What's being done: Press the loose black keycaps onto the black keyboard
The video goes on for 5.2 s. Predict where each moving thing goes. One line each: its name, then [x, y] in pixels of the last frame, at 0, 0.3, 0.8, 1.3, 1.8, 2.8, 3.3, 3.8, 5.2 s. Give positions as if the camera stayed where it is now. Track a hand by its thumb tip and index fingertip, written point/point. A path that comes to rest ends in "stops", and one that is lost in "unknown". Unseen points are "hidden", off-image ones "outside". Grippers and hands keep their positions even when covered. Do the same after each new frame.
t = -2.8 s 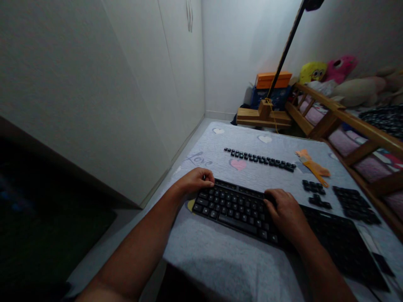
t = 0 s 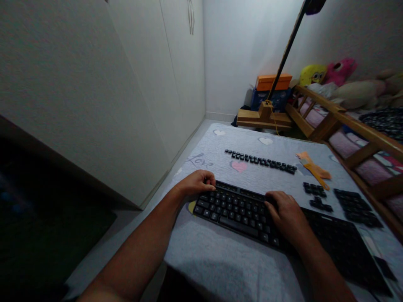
small black keycap: [234, 156] [234, 156] [234, 156] [234, 156] [234, 155] [234, 155] [228, 169] [216, 186] [216, 188]
left hand: [214, 190]/[213, 189] [215, 190]/[213, 188] [214, 185]/[212, 186] [226, 166]/[229, 164] [232, 157]/[235, 154] [232, 158]/[234, 155] [224, 172]/[226, 169] [212, 190]/[217, 186] [213, 191]/[218, 188]

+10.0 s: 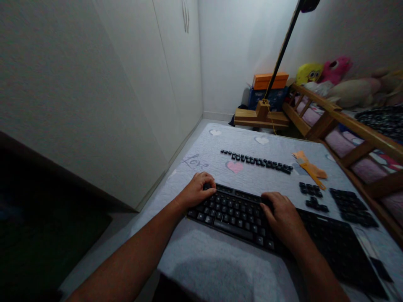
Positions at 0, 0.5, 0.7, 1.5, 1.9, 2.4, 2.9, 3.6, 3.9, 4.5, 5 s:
left hand: [215, 191]/[214, 191] [215, 191]/[214, 191] [214, 190]/[213, 191] [214, 191]/[213, 191] [214, 192]/[213, 192] [214, 190]/[213, 191] [214, 189]/[215, 190] [212, 186]/[215, 185] [212, 185]/[215, 185] [224, 167]/[227, 165] [231, 158]/[235, 154]

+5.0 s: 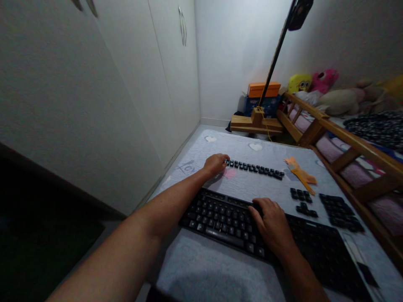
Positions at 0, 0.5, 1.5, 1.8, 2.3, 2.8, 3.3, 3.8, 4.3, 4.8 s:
small black keycap: [228, 164] [228, 163] [229, 164] [229, 164] [229, 164] [228, 165] [213, 181] [208, 196] stops
left hand: [225, 164]/[229, 160] [226, 165]/[230, 162] [226, 166]/[228, 163] [227, 166]/[227, 163] [227, 166]/[227, 163] [227, 167]/[227, 162] [212, 186]/[212, 182] [205, 200]/[207, 195] [206, 201]/[210, 202] [207, 200]/[211, 199]

